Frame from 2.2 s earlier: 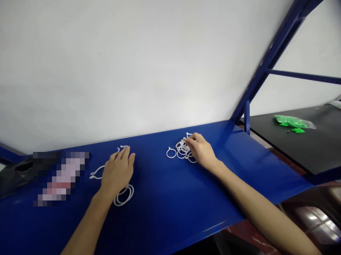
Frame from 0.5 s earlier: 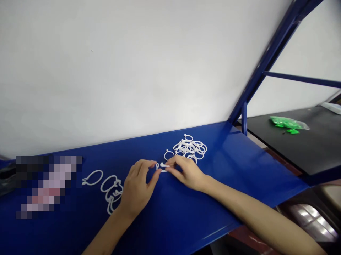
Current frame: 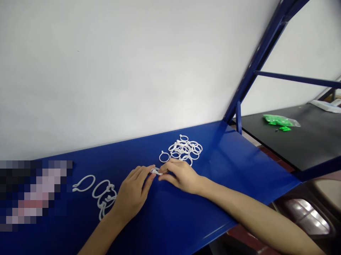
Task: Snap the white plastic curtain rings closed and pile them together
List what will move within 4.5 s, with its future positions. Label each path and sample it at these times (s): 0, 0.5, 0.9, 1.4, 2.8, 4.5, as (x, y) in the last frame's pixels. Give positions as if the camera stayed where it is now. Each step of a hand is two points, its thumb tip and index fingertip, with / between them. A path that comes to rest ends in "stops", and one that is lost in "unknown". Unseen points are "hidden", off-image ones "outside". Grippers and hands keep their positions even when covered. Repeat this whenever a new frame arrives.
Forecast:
left hand: (154, 175)/(157, 169) (153, 175)/(158, 168) (153, 175)/(158, 166) (153, 175)/(156, 169) (153, 177)/(156, 178) unknown
right hand: (158, 180)/(160, 175) (158, 182)/(160, 176) (158, 182)/(160, 176) (158, 182)/(160, 177) (158, 186)/(157, 173) (180, 145)/(180, 143)

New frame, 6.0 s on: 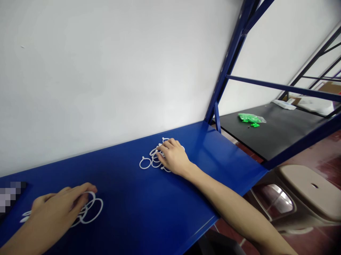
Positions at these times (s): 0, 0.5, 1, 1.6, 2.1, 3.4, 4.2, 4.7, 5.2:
white plastic curtain ring: (86, 200) (90, 200) (91, 198) (122, 184) (128, 183) (141, 170) hidden hidden hidden
white plastic curtain ring: (92, 211) (92, 211) (92, 211) hidden hidden hidden (106, 192) (111, 195) (115, 183)
left hand: (85, 191)/(94, 192) (90, 189)/(94, 191) (91, 191)/(89, 198) (127, 187)/(126, 189) (128, 186)/(128, 175) (117, 188)/(124, 175) (111, 183)/(106, 191) (125, 182)/(119, 193) (128, 182)/(132, 176)
right hand: (157, 153)/(158, 150) (156, 154)/(157, 151) (156, 154)/(157, 151) (135, 192)/(132, 173) (135, 190)/(142, 186) (147, 167)/(144, 168) (157, 152)/(156, 152) (135, 205)/(132, 188) (140, 183)/(139, 177)

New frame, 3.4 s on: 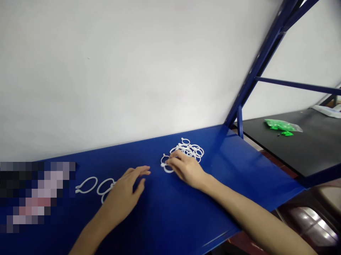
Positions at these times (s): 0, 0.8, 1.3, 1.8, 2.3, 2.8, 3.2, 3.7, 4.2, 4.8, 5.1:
white plastic curtain ring: hidden (142, 179) (152, 182) (161, 171) (158, 184) (158, 183) (161, 178) hidden hidden hidden hidden
white plastic curtain ring: hidden hidden (103, 188) (103, 188) (103, 188) (103, 188) (103, 188) (121, 187) (137, 186) (152, 180) (155, 176)
white plastic curtain ring: hidden hidden (108, 196) (108, 196) (108, 196) (108, 196) (108, 196) hidden hidden (146, 192) (146, 185)
left hand: (143, 179)/(149, 169) (138, 174)/(133, 180) (150, 175)/(145, 184) (153, 175)/(156, 171) (152, 181)/(157, 185) (153, 181)/(155, 188) (150, 179)/(154, 177) (122, 178)/(128, 177) (135, 177)/(135, 182) (151, 179)/(151, 169) (151, 186)/(150, 165)
right hand: (170, 165)/(166, 164) (178, 152)/(177, 151) (160, 197)/(157, 181) (166, 178)/(163, 172) (163, 188)/(161, 191) (164, 184)/(160, 187) (163, 176)/(160, 176) (179, 149)/(178, 147) (175, 154)/(172, 151) (158, 187)/(157, 183) (160, 182)/(161, 178)

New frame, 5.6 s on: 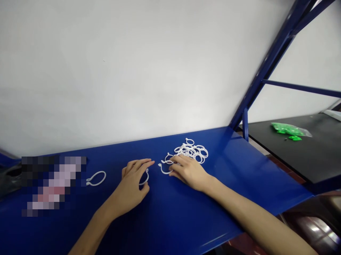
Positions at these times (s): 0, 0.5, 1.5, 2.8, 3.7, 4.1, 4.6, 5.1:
white plastic curtain ring: (143, 177) (143, 176) (142, 177) (162, 173) (162, 180) (171, 166) hidden hidden
white plastic curtain ring: (97, 178) (97, 178) (97, 178) (97, 178) (97, 178) (97, 178) (98, 176) (150, 165)
left hand: (145, 179)/(155, 163) (158, 170)/(158, 176) (138, 176)/(142, 168) (158, 170)/(158, 172) (157, 177)/(158, 182) (156, 170)/(156, 171) (129, 165)/(122, 163) (148, 166)/(148, 163)
right hand: (169, 173)/(171, 170) (168, 174)/(165, 165) (190, 146)/(187, 142) (167, 174)/(165, 170) (168, 179)/(163, 181) (174, 161)/(172, 161) (190, 143)/(189, 142) (181, 152)/(183, 142)

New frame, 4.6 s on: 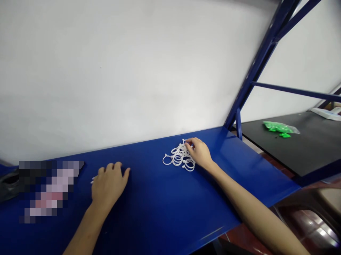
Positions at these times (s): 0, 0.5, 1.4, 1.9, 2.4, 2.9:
white plastic curtain ring: (97, 179) (148, 166) (147, 176) (149, 173) (157, 172) (160, 176)
left hand: (127, 168)/(120, 166) (146, 168)/(146, 165) (152, 171)/(144, 177) (146, 169)/(145, 173) (151, 169)/(149, 173) (155, 173)/(157, 177)
right hand: (186, 144)/(186, 143) (178, 152)/(179, 143) (182, 151)/(180, 144) (186, 153)/(181, 141) (162, 177)/(160, 165) (165, 177)/(159, 176)

